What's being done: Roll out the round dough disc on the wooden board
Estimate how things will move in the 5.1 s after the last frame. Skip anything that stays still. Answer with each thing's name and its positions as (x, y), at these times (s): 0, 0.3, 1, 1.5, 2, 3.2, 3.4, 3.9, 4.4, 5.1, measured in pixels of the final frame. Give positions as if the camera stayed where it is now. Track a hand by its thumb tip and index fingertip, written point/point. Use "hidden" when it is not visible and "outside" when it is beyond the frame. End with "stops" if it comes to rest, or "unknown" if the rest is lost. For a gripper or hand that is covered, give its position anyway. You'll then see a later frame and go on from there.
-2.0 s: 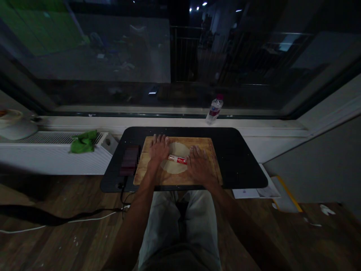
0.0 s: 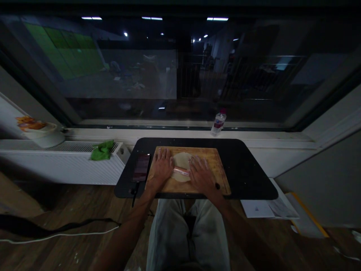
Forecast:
wooden rolling pin with red and white label: (181, 172) (184, 166) (184, 165) (183, 171) (183, 174) (198, 149) (196, 150) (189, 161) (189, 160) (189, 167)
round pale dough disc: (183, 167) (183, 167) (183, 167) (183, 167) (183, 167) (188, 163) (192, 166) stops
left hand: (171, 158)/(169, 150) (175, 153)/(174, 146) (173, 157)/(171, 147) (172, 166)/(171, 157) (173, 175)/(174, 165) (177, 158)/(177, 151) (172, 154)/(174, 147) (175, 155)/(179, 146) (178, 150)/(178, 142) (177, 162)/(176, 151)
right hand: (189, 170)/(187, 160) (193, 156)/(192, 147) (191, 157)/(190, 148) (191, 167)/(191, 156) (192, 177)/(188, 168) (211, 160)/(207, 153) (211, 160)/(206, 154) (200, 157)/(197, 156) (201, 155)/(199, 145) (201, 166)/(202, 156)

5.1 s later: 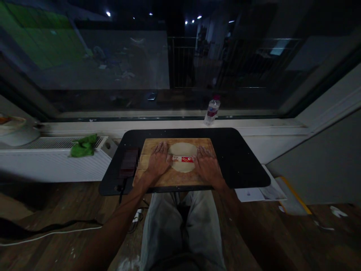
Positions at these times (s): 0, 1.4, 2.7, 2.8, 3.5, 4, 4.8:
wooden rolling pin with red and white label: (182, 159) (181, 153) (176, 162) (177, 161) (175, 162) (169, 161) (174, 161)
left hand: (169, 154)/(167, 143) (173, 140)/(170, 134) (172, 139)/(171, 135) (174, 137)/(173, 134) (185, 136)/(182, 132) (181, 138)/(181, 132) (176, 137)/(175, 133)
right hand: (194, 157)/(195, 147) (193, 150)/(193, 141) (181, 172)/(186, 159) (183, 171)/(188, 158) (172, 182)/(177, 164) (164, 188)/(166, 167) (179, 181)/(175, 165)

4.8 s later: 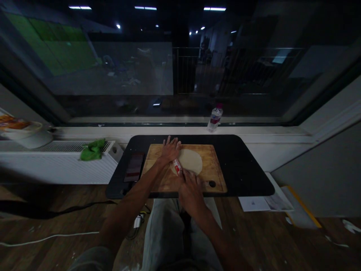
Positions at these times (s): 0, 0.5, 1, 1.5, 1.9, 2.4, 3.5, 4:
wooden rolling pin with red and white label: (177, 166) (187, 160) (184, 154) (188, 159) (190, 167) (188, 165) (196, 153) (178, 160)
round pale dough disc: (187, 163) (187, 163) (187, 163) (187, 163) (187, 163) (187, 163) (174, 163) (175, 165)
left hand: (179, 143)/(179, 139) (180, 149)/(179, 143) (176, 143)/(174, 140) (177, 153)/(173, 145) (177, 167)/(177, 157) (174, 167)/(173, 155) (178, 180)/(192, 177) (164, 154)/(166, 151)
right hand: (183, 187)/(178, 170) (195, 166)/(193, 155) (192, 143)/(192, 137) (199, 156)/(201, 147) (203, 172)/(204, 161) (206, 170)/(201, 161) (212, 168)/(211, 160) (193, 163)/(190, 160)

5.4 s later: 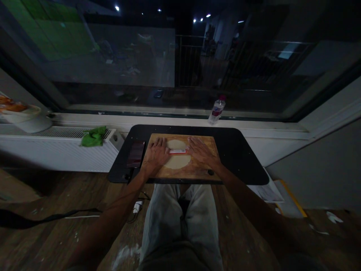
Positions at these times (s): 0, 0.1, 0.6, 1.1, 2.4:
wooden rolling pin with red and white label: (178, 151) (178, 153) (180, 159) (179, 149) (177, 154)
left hand: (166, 148)/(167, 138) (167, 150)/(167, 140) (168, 158)/(169, 148) (170, 137)/(169, 131) (167, 147)/(166, 138)
right hand: (189, 148)/(186, 139) (189, 150)/(187, 142) (191, 161)/(188, 151) (189, 140)/(188, 130) (187, 154)/(187, 142)

